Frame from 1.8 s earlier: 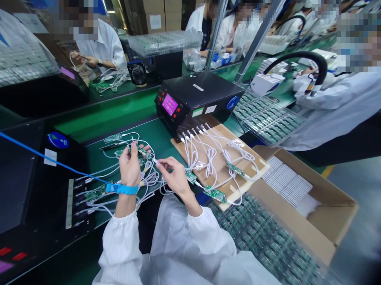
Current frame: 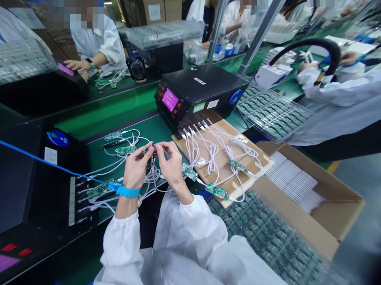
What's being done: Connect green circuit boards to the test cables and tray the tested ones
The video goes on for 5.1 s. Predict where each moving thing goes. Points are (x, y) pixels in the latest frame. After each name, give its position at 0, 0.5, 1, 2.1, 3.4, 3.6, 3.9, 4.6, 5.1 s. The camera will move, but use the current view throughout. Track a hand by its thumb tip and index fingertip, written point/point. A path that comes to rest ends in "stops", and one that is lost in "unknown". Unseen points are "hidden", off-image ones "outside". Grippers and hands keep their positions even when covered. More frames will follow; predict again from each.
green circuit board: (151, 154) (151, 157) (141, 156) hidden hidden hidden hidden hidden (151, 151)
green circuit board: hidden hidden hidden (158, 152) (156, 149) (157, 150) (156, 149) (168, 150) (170, 149)
white test cable: (155, 165) (155, 167) (153, 173) hidden hidden hidden hidden hidden hidden
white test cable: hidden hidden (170, 181) (175, 170) (173, 169) (173, 169) (172, 168) stops
left hand: (154, 147)/(152, 142) (155, 148)/(151, 143) (140, 145)/(141, 142) (155, 146)/(154, 141) (162, 144)/(157, 136) (164, 145)/(157, 137) (163, 146)/(156, 138) (173, 153)/(166, 145) (172, 153)/(169, 145)
right hand: (158, 146)/(156, 146) (157, 147)/(154, 147) (179, 177)/(168, 170) (175, 173)/(173, 169) (173, 171)/(168, 170) (173, 171)/(168, 169) (172, 170)/(167, 167) (174, 151)/(173, 149) (173, 146)/(173, 148)

